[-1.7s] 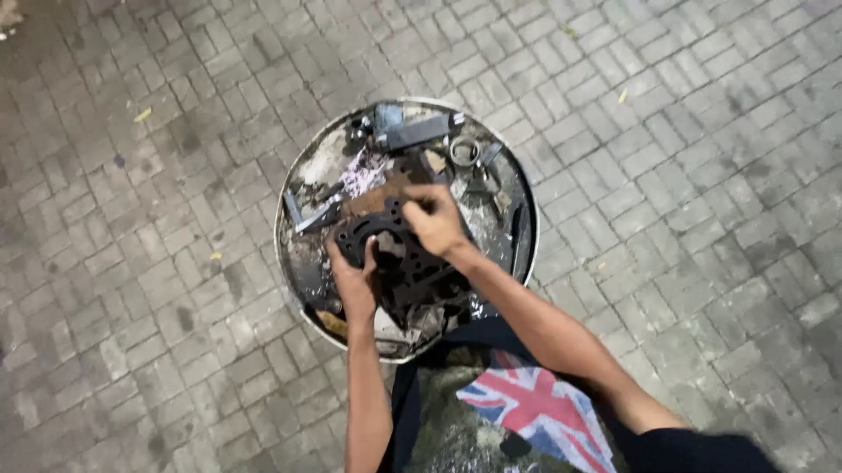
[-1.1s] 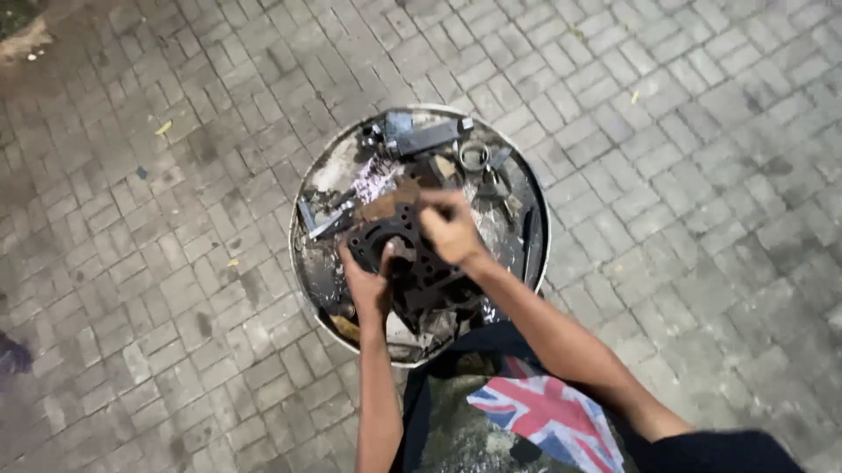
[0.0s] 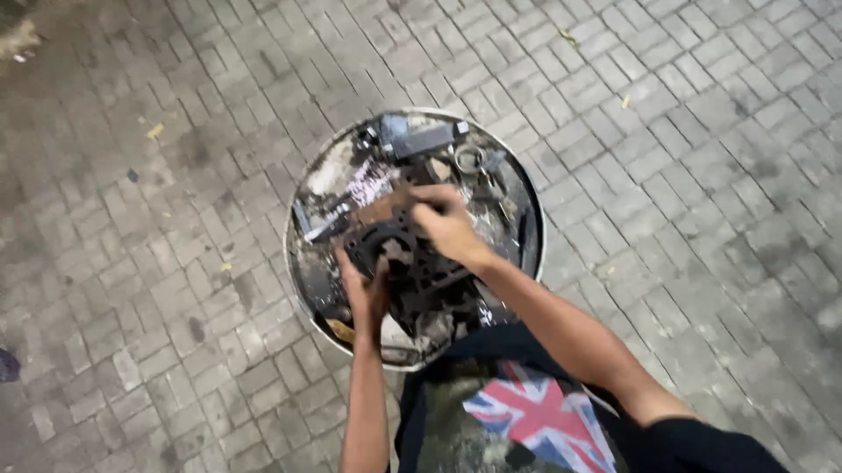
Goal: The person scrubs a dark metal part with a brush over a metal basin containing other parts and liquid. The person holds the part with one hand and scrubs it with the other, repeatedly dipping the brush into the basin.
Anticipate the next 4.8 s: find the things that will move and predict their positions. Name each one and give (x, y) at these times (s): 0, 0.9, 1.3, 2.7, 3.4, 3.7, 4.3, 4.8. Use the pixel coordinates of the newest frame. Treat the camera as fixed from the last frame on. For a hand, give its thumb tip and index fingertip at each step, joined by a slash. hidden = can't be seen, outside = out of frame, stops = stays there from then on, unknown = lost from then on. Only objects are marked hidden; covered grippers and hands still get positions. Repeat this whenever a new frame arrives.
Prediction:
wire brush: (433, 208) (434, 223) (441, 207) (442, 231) (436, 224) (433, 220) (436, 219) (450, 223)
right hand: (419, 206)/(412, 195) (423, 217)/(410, 218) (413, 212)/(402, 200) (421, 231)/(412, 225) (420, 218)/(406, 213) (413, 223)/(415, 237) (415, 223)/(418, 239) (446, 205)/(434, 216)

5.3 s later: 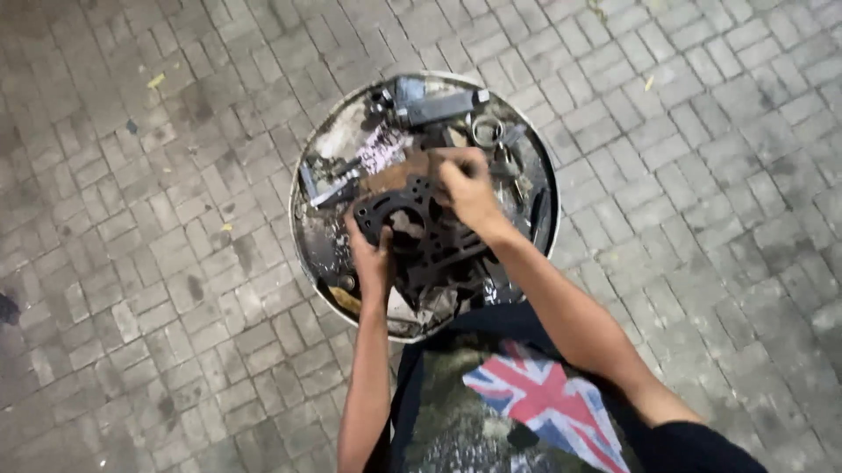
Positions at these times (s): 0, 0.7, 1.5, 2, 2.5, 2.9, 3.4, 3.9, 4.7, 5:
wire brush: (454, 173) (456, 187) (458, 188) (450, 175) (465, 187) (444, 186) (460, 184) (446, 191) (451, 184) (460, 180)
right hand: (441, 175)/(439, 190) (449, 172)/(431, 172) (433, 183)/(422, 175) (432, 165)/(434, 169) (433, 185)/(430, 191) (422, 186)/(433, 207) (447, 180)/(446, 197) (427, 190)/(423, 177) (427, 182)/(419, 175) (425, 185)/(422, 200)

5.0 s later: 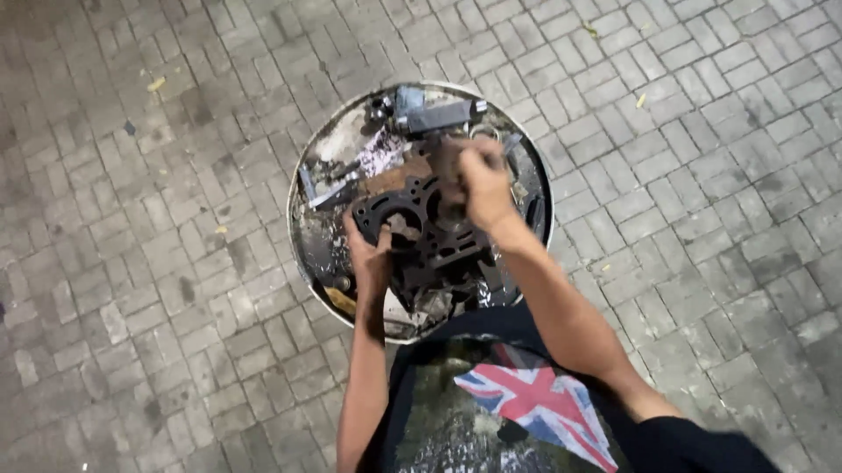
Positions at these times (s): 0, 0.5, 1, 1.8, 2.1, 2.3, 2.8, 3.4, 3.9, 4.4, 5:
wire brush: (458, 181) (444, 184) (460, 183) (525, 155) (527, 154) (556, 149) (488, 186) (465, 187) stops
dark rusty engine cylinder block: (417, 215) (412, 214) (417, 213) (417, 200) (416, 201) (418, 197) (418, 202) (417, 203) (415, 214) stops
right hand: (423, 185)/(420, 199) (424, 180)/(430, 200) (464, 170)/(470, 192) (645, 113)/(595, 141) (639, 102)/(593, 135) (683, 118)/(627, 137) (563, 164)/(534, 214) (454, 172)/(460, 210) (444, 171)/(452, 197) (468, 161)/(468, 185) (434, 172)/(439, 193)

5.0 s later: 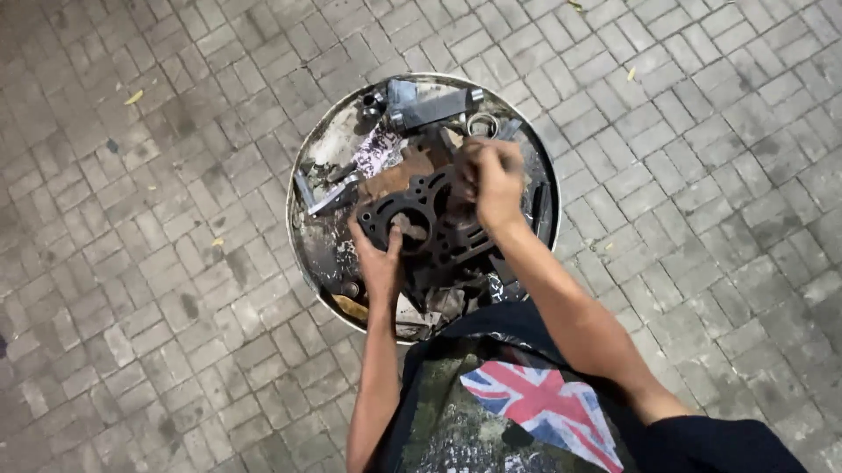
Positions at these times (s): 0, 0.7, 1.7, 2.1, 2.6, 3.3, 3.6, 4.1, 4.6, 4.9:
wire brush: (471, 184) (470, 191) (467, 193) (467, 180) (498, 202) (466, 187) (459, 190) (468, 174) (455, 182) (458, 180)
right hand: (436, 173)/(443, 195) (457, 178)/(460, 190) (448, 180)/(438, 188) (485, 140)/(488, 168) (529, 150)/(524, 180) (445, 181)/(452, 210) (441, 191)/(448, 214) (436, 178)/(441, 196) (443, 163)/(446, 189) (433, 171)/(435, 197)

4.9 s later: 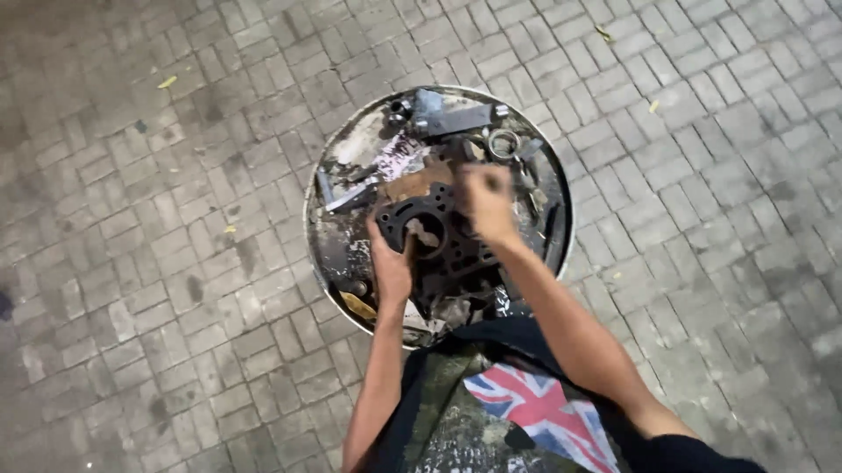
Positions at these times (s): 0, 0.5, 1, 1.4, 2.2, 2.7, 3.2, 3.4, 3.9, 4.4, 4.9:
wire brush: (479, 187) (486, 202) (489, 189) (488, 195) (497, 188) (480, 189) (480, 199) (492, 193) (478, 183) (482, 191) (492, 196)
right hand: (455, 176)/(454, 201) (475, 182)/(473, 205) (486, 182)/(483, 203) (478, 174)/(481, 193) (500, 185)/(499, 174) (462, 185)/(470, 201) (470, 192)/(474, 212) (481, 184)/(486, 204) (464, 176)/(467, 198) (484, 163)/(488, 169) (453, 181)/(454, 195)

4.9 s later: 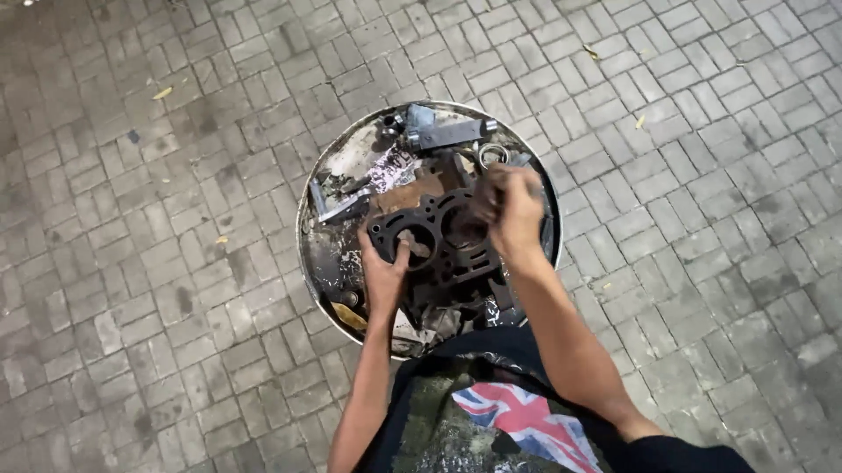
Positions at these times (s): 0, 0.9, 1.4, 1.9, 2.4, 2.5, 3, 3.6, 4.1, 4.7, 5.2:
wire brush: (482, 210) (486, 205) (535, 214) (553, 219) (513, 192) (503, 198) (527, 203) (476, 225) (456, 222) (470, 226) (491, 227)
dark rusty engine cylinder block: (429, 230) (426, 231) (427, 229) (429, 222) (430, 210) (431, 210) (431, 217) (433, 215) (431, 218) stops
left hand: (404, 242)/(373, 219) (401, 240)/(371, 217) (398, 242)/(371, 220) (405, 232)/(378, 212) (406, 223)/(386, 207) (407, 224)/(386, 209) (406, 233)/(383, 214) (406, 229)/(385, 213) (404, 233)/(383, 213) stops
right hand: (445, 195)/(445, 209) (488, 174)/(484, 181) (623, 182)/(604, 204) (655, 186)/(631, 196) (562, 196)/(557, 190) (526, 218)/(511, 201) (565, 218)/(565, 217) (499, 246)/(493, 239) (463, 241)/(477, 239) (463, 243)/(473, 231) (473, 231)/(495, 234)

